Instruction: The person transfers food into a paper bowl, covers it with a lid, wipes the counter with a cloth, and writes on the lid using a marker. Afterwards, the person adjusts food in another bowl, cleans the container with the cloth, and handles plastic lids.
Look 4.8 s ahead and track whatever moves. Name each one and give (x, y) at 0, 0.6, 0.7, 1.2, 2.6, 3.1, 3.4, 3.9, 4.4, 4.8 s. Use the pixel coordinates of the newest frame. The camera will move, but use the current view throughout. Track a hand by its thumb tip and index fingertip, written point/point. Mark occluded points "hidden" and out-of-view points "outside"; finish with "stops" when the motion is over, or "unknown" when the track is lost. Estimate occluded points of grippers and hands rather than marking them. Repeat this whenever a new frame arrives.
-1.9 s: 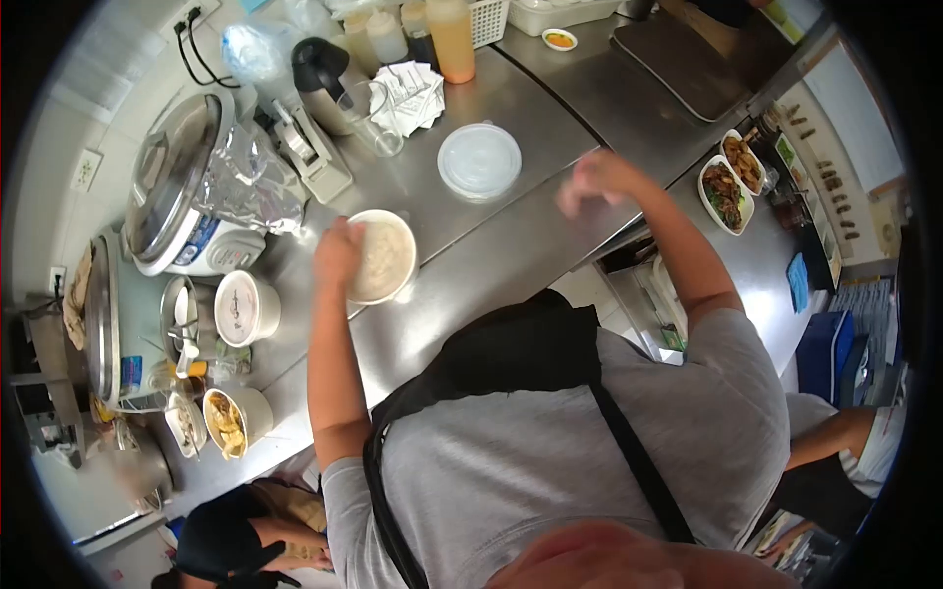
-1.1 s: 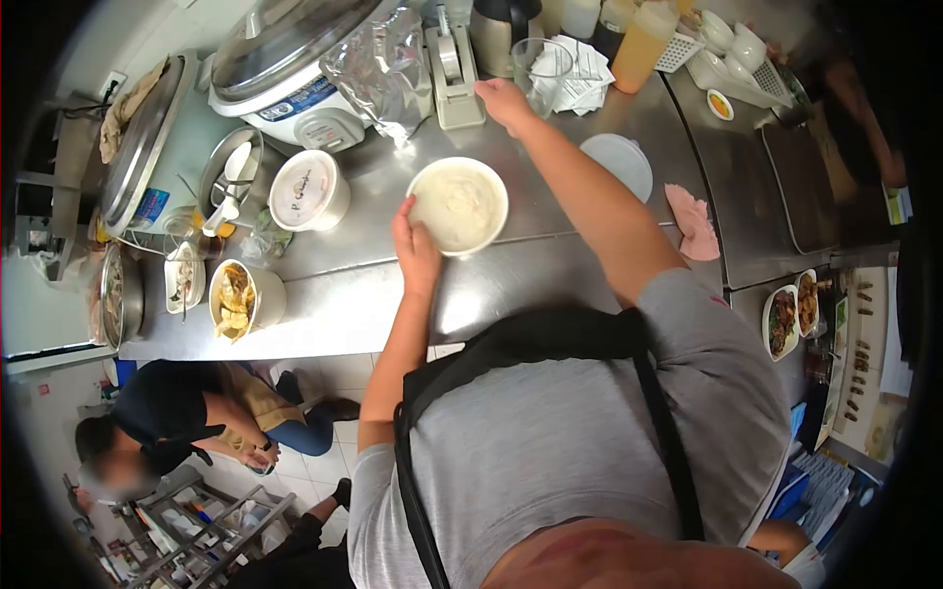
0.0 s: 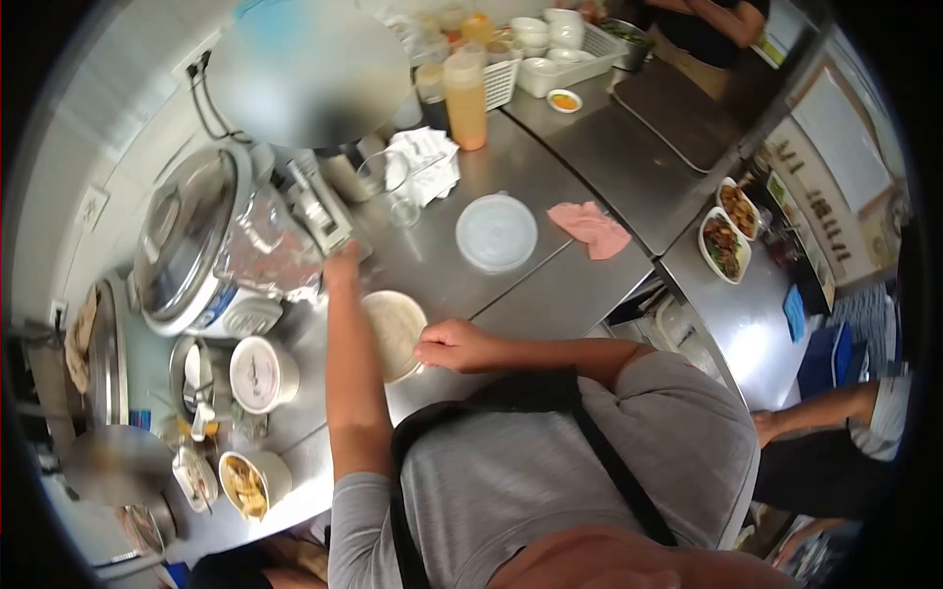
lidded paper bowl of pale porridge: (392, 334) (378, 343) (378, 343) (385, 337) (346, 365) (339, 378) (359, 396) (362, 406) (362, 396) (362, 376)
pink cloth: (591, 228) (591, 228) (591, 228) (591, 228) (579, 229) (431, 317) (445, 325) stops
left hand: (351, 246)/(351, 249) (309, 255)/(307, 264) (287, 270)/(291, 277) (349, 346)/(347, 343) (304, 399)/(335, 360) (312, 406)/(326, 389) (333, 421)/(335, 414) (341, 436)/(338, 422) (342, 429)/(342, 416) (343, 409)/(352, 401)
right hand: (418, 353)/(431, 362) (436, 321)/(445, 331) (444, 314)/(450, 327) (425, 327)/(446, 324) (583, 246)/(584, 225) (458, 313)/(441, 310) (426, 308)/(410, 302) (284, 194)/(288, 179) (284, 184)/(278, 168) (300, 202)/(287, 180)

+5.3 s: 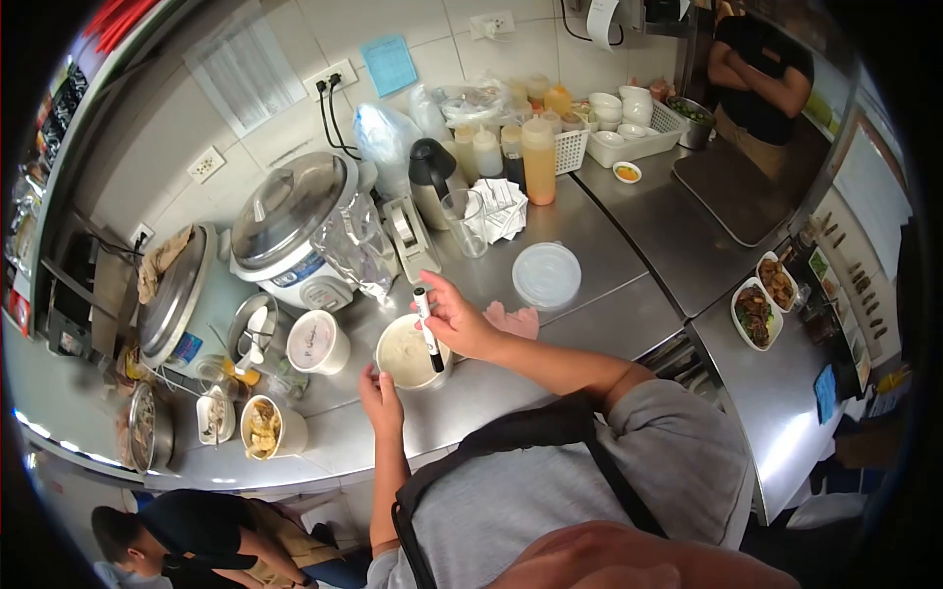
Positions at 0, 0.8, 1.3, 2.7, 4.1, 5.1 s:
lidded paper bowl of pale porridge: (413, 352) (413, 352) (408, 356) (408, 355) (408, 353) (386, 349)
white marker pen: (427, 325) (451, 274) (408, 321) (407, 312) (413, 299) (420, 324)
black marker cap: (438, 362) (399, 378) (382, 385) (381, 383) (382, 383) (418, 365)
left hand: (391, 373)/(382, 365) (441, 389)/(446, 406) (391, 370)/(397, 384) (392, 370)/(396, 382) (392, 370)/(396, 381) (426, 359)/(409, 349)
right hand: (427, 321)/(420, 276) (427, 292)/(432, 303) (391, 346)/(401, 343) (393, 337)/(405, 336) (403, 327)/(412, 323) (400, 335)/(412, 343)

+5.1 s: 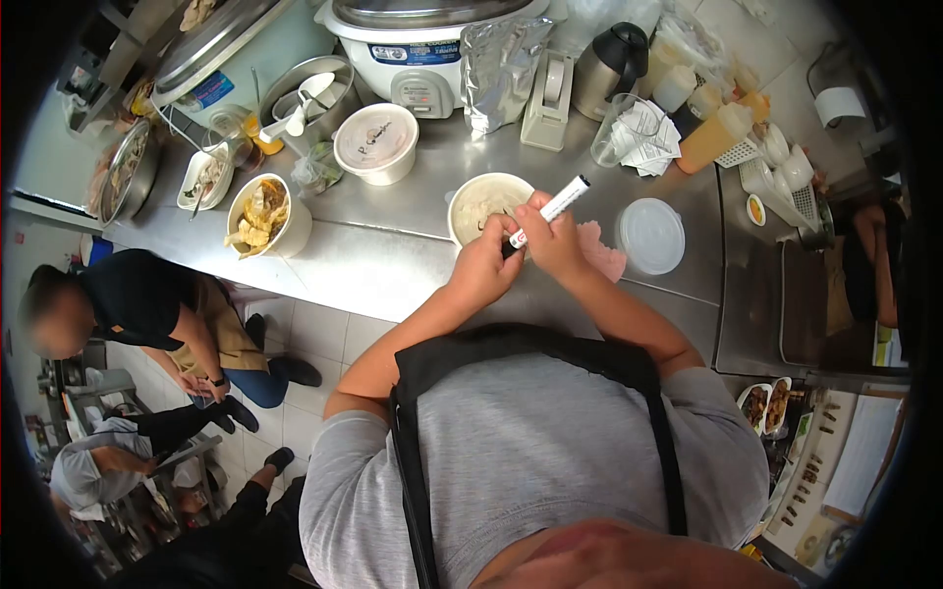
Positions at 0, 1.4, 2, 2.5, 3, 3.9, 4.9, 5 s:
lidded paper bowl of pale porridge: (489, 211) (499, 194) (606, 219) (711, 195) stops
pink cloth: (600, 252) (600, 252) (600, 252) (600, 252) (600, 252) (600, 252) (460, 197) (444, 211)
left hand: (522, 248)/(510, 225) (506, 246)/(506, 202) (474, 271)/(469, 242) (477, 270)/(470, 247) (302, 273)/(300, 276) (179, 227)/(179, 235) (404, 491)/(399, 491) (435, 497)/(432, 497)
right hand: (518, 208)/(525, 224) (519, 200)/(528, 181) (647, 255)/(645, 227) (717, 209)/(716, 205) (680, 217)/(681, 208) (597, 222)/(597, 212) (478, 203)/(474, 189) (463, 215)/(456, 200)

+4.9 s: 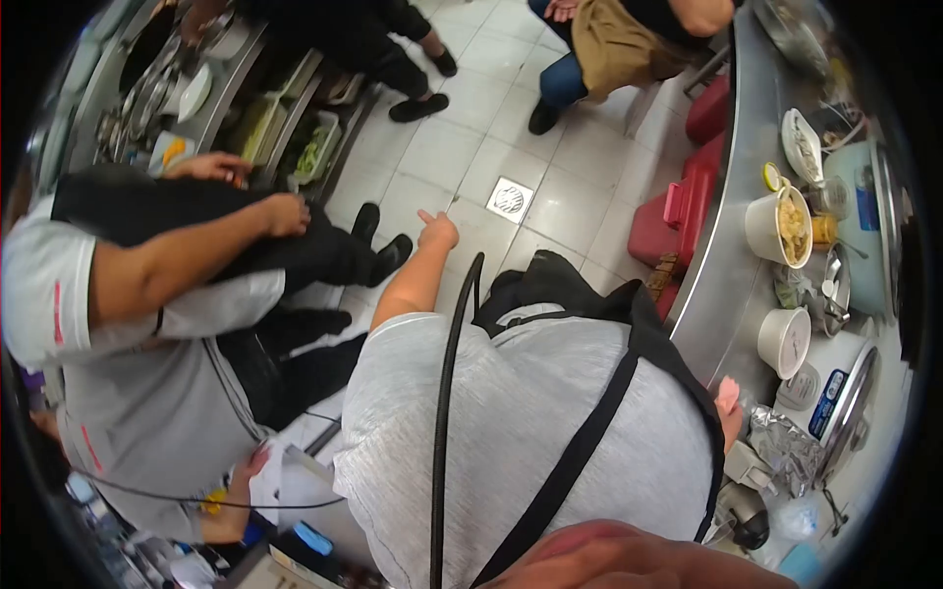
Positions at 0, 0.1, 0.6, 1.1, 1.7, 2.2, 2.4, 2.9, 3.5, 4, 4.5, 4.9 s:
pink cloth: (728, 395) (726, 379) (717, 371) (715, 382) (706, 390) (703, 387) (704, 387) (705, 386) (712, 381) (755, 310) (763, 308) (726, 246)
left hand: (444, 230)/(440, 221) (429, 263)/(424, 255) (421, 374)/(426, 404) (419, 336)/(429, 355) (432, 380)/(431, 381) (414, 371)/(411, 369) (412, 372)/(409, 370) (409, 370)/(406, 365) (436, 275)/(438, 265) (601, 151)/(606, 142) (575, 146)/(575, 141) (559, 166)/(555, 160)
right hand: (719, 409)/(727, 405) (718, 395)/(726, 389) (709, 386)/(719, 380) (706, 394)/(716, 391) (707, 394)/(717, 394) (705, 400)/(716, 396) (706, 400)/(717, 396) (706, 401)/(717, 398) (718, 386)/(727, 386) (759, 270)/(772, 272) (774, 303)/(770, 296) (720, 253)/(726, 237)

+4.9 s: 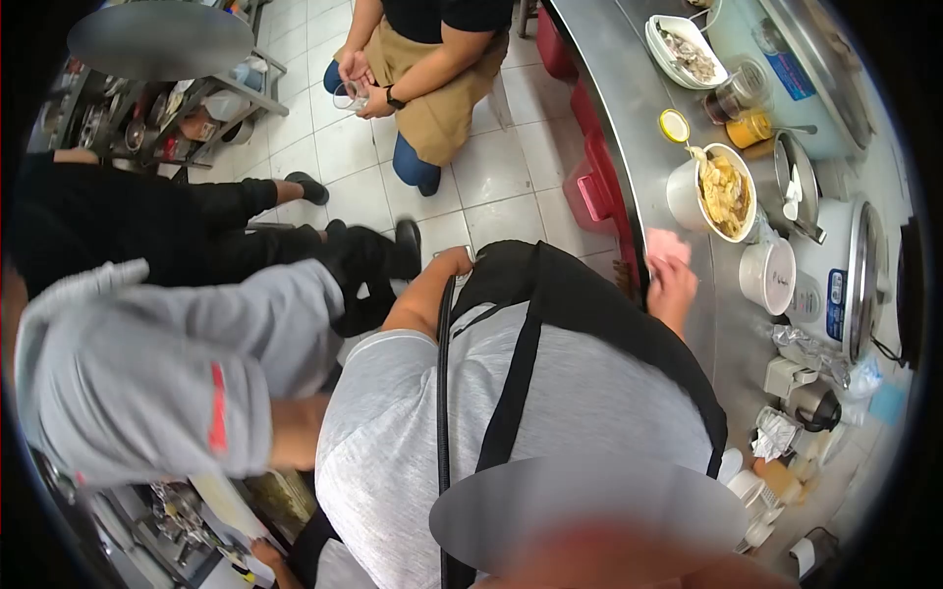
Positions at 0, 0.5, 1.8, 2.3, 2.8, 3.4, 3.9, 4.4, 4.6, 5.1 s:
pink cloth: (666, 250) (635, 225) (748, 420) (728, 372) (720, 272) (646, 157) (700, 375) (698, 389) (724, 360) (718, 364)
open paper bowl of yellow and brown food: (715, 193) (715, 193) (715, 193) (715, 193) (715, 193) (715, 193) (715, 193) (719, 204) (724, 240) (720, 246)
left hand: (473, 267)/(466, 258) (469, 289)/(461, 282) (500, 300)/(493, 290) (482, 277)/(476, 269) (462, 239)/(459, 233) (478, 186)/(483, 182) (676, 103)/(679, 106) (725, 160)/(729, 168) (721, 194)/(731, 199) (718, 200)/(726, 201)
right hand: (664, 275)/(662, 257) (633, 251)/(628, 242) (756, 428)/(761, 420) (709, 377)/(722, 365) (698, 280)/(706, 265) (640, 196)/(640, 176) (691, 400)/(697, 393) (683, 391)/(694, 384) (719, 363)/(727, 358) (808, 230)/(810, 221)

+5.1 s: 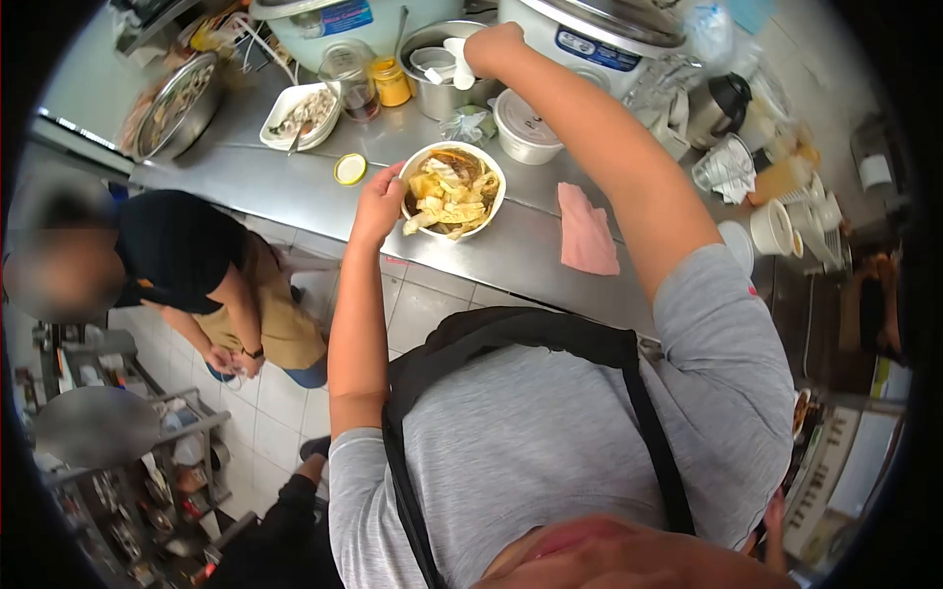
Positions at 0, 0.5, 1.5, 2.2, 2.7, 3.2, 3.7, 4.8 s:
metal tongs: hidden (511, 41) (484, 190) (469, 191) (506, 195) (476, 193) (490, 191) (492, 165)
right hand: (487, 65)/(483, 58) (560, 29)/(561, 28) (546, 195)/(537, 170) (515, 189)/(516, 186) (563, 184)/(556, 173) (535, 180)/(531, 174) (541, 196)/(547, 191) (540, 187)/(541, 180)

